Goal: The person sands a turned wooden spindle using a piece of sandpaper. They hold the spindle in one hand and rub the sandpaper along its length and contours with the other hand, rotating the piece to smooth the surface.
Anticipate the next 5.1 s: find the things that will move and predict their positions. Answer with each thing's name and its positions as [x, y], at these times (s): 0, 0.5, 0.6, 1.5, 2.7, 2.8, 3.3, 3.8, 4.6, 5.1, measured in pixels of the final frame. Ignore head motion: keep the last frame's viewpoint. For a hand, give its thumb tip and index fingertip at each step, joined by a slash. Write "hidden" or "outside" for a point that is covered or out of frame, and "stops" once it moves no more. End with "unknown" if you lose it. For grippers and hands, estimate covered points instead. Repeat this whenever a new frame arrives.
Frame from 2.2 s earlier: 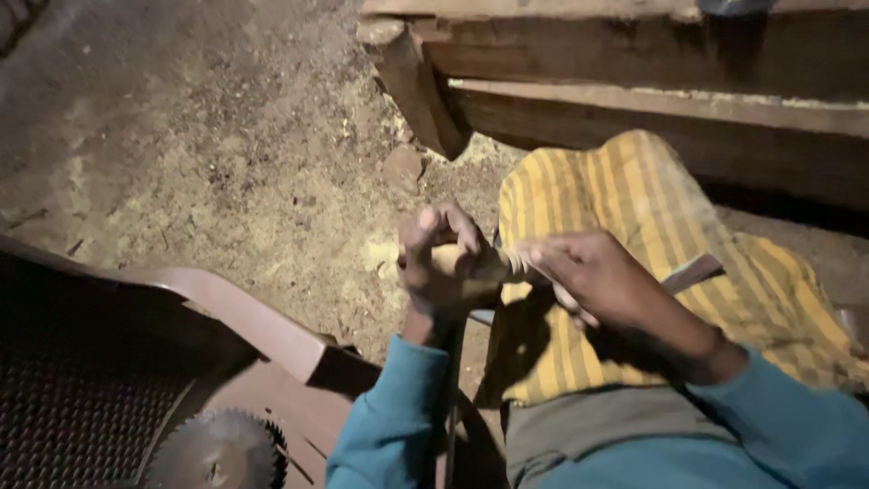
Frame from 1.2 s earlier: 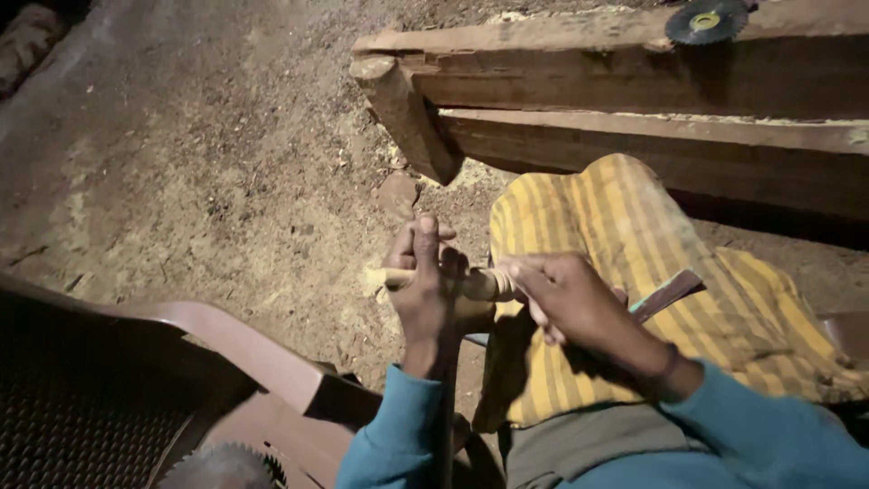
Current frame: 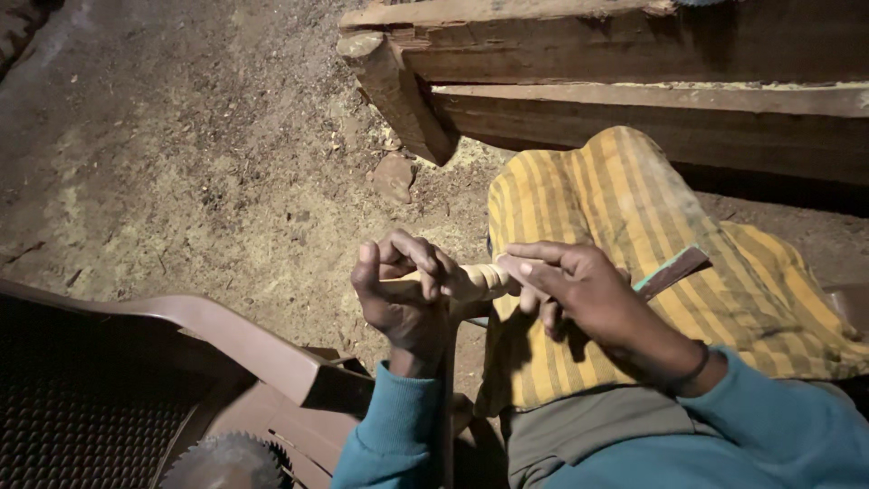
turned wooden spindle: [459, 283] [451, 281] [453, 282] [462, 264] [443, 271] stops
folded brown sandpaper piece: [519, 273] [504, 276] [517, 289] [507, 254] [498, 269] [508, 270] [494, 260] [537, 254] [525, 254] [542, 263]
left hand: [355, 245]/[421, 266] [350, 239]/[414, 258] [347, 239]/[415, 259] [368, 220]/[423, 226] [367, 214]/[417, 223] [366, 215]/[419, 226] [372, 215]/[422, 236] [365, 213]/[413, 232] stops
right hand: [530, 266]/[509, 253] [496, 258]/[482, 245] [505, 272]/[493, 256] [510, 247]/[502, 229] [508, 294]/[477, 244] [518, 300]/[484, 246] [521, 284]/[487, 245] [557, 244]/[512, 254] [529, 267]/[523, 262] [546, 264]/[546, 268]

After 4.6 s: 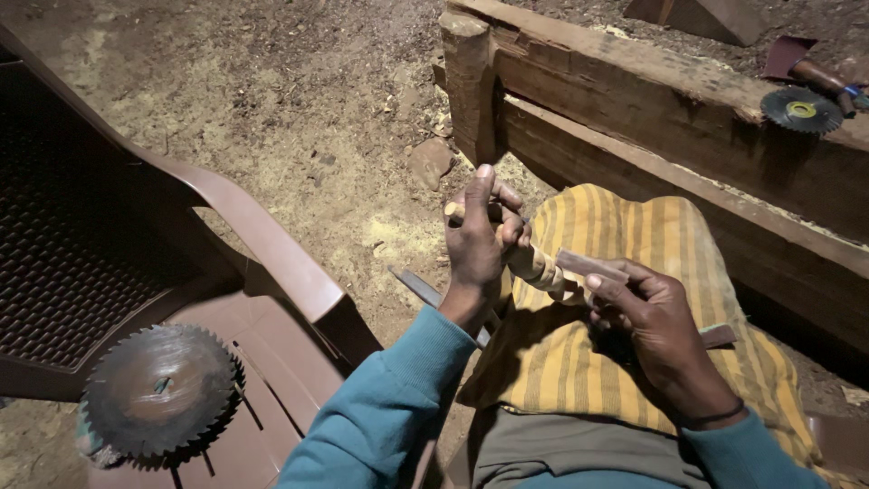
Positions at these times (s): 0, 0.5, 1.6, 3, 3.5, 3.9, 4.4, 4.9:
folded brown sandpaper piece: [591, 268] [604, 281] [587, 277] [591, 276] [572, 268] [569, 281] [553, 266] [569, 281]
right hand: [592, 280]/[582, 275] [608, 284]/[606, 287] [597, 285]/[579, 263] [601, 274]/[583, 276] [572, 270]/[561, 242] [565, 297]/[558, 257] [572, 277]/[549, 250] [567, 298]/[551, 259]

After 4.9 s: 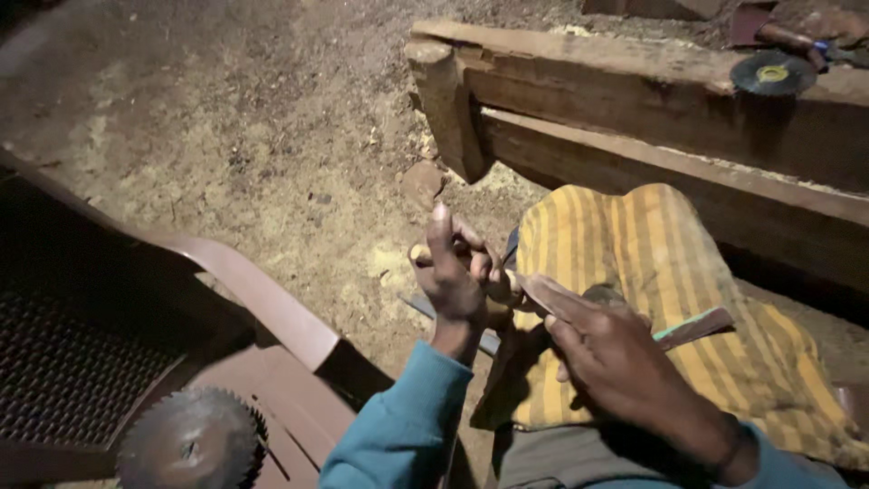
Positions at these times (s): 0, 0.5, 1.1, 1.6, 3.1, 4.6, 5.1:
turned wooden spindle: [492, 281] [490, 281] [499, 281] [496, 287] [508, 282] [506, 259] [502, 230]
folded brown sandpaper piece: [546, 296] [632, 238] [549, 295] [530, 292] [542, 287] [687, 215] [625, 217]
left hand: [434, 209]/[469, 241] [441, 217]/[469, 255] [453, 216]/[472, 260] [453, 218]/[467, 259] [480, 229]/[494, 267] [453, 200]/[477, 225] [448, 180]/[478, 204]
right hand: [545, 313]/[526, 276] [646, 248]/[627, 234] [546, 307]/[530, 266] [540, 318]/[524, 271] [561, 318]/[538, 268] [707, 218]/[679, 217] [644, 214]/[626, 216]

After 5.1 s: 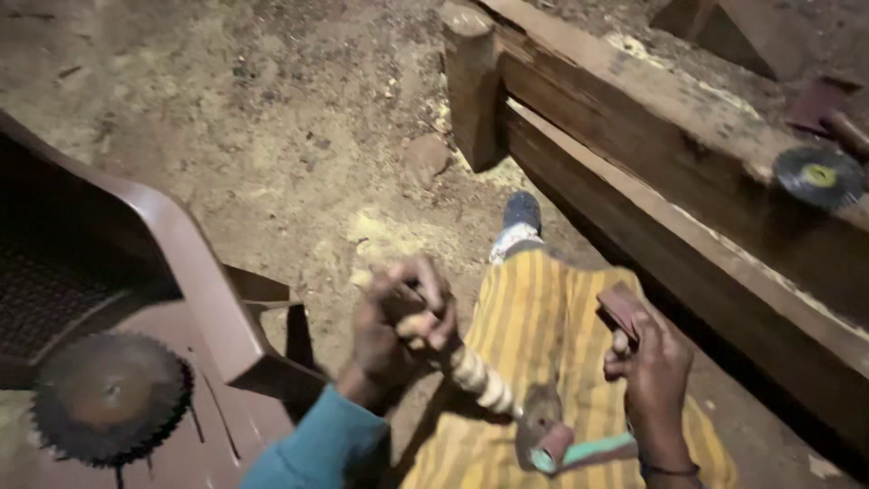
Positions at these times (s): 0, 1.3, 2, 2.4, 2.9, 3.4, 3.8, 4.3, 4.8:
turned wooden spindle: [445, 350] [607, 211] [478, 228] [479, 211] [518, 238] [442, 346] [412, 360] [413, 358] [407, 364]
folded brown sandpaper piece: [622, 310] [685, 268] [699, 221] [676, 228] [757, 322] [723, 381] [600, 409] [561, 421] [606, 428]
small smooth metal disc: [542, 425] [542, 425] [542, 425] [542, 425] [542, 425] [542, 425] [542, 425] [542, 425] [553, 452]
small sandpaper roll: [551, 447] [551, 447] [551, 447] [551, 447] [551, 447] [551, 447] [551, 447] [569, 451] [588, 455]
yellow striped cloth: [563, 387] [577, 387] [595, 381] [605, 375] [586, 409] stops
left hand: [393, 269]/[426, 304] [650, 219]/[638, 202] [552, 237]/[551, 223] [552, 218]/[546, 220] [623, 201]/[595, 201] [382, 245]/[416, 274] [330, 270]/[371, 297] [321, 275]/[367, 299] [323, 276]/[370, 301]
right hand: [644, 317]/[624, 307] [698, 278]/[694, 264] [709, 232]/[706, 213] [687, 235]/[684, 229] [775, 336]/[760, 320] [736, 391]/[713, 381] [564, 418]/[599, 402] [521, 470]/[582, 414] [566, 436]/[593, 450]

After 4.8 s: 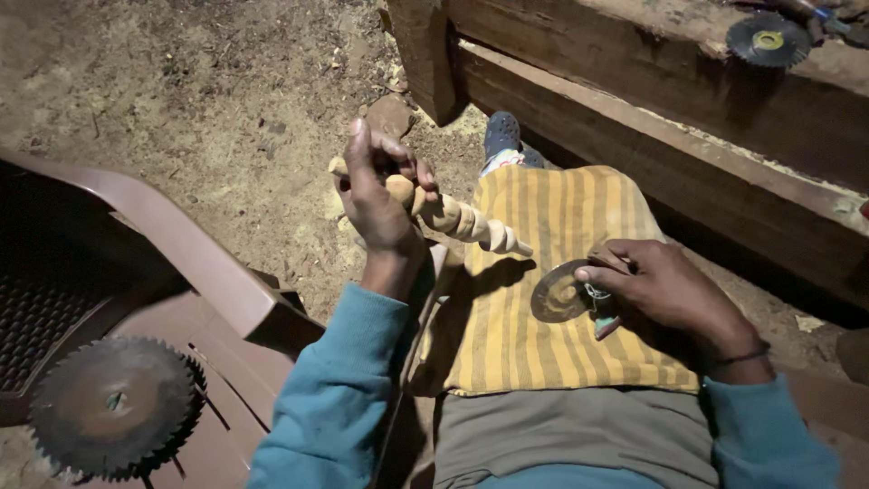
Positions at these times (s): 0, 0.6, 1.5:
folded brown sandpaper piece: [610, 259] [663, 245] outside
small smooth metal disc: [568, 291] [605, 264] [849, 95]
small sandpaper roll: [597, 288] [632, 281] [857, 114]
left hand: [349, 128]/[392, 157] [371, 120]/[410, 155] [348, 146]/[388, 177]
right hand: [577, 272]/[600, 286] [647, 252]/[641, 264] outside

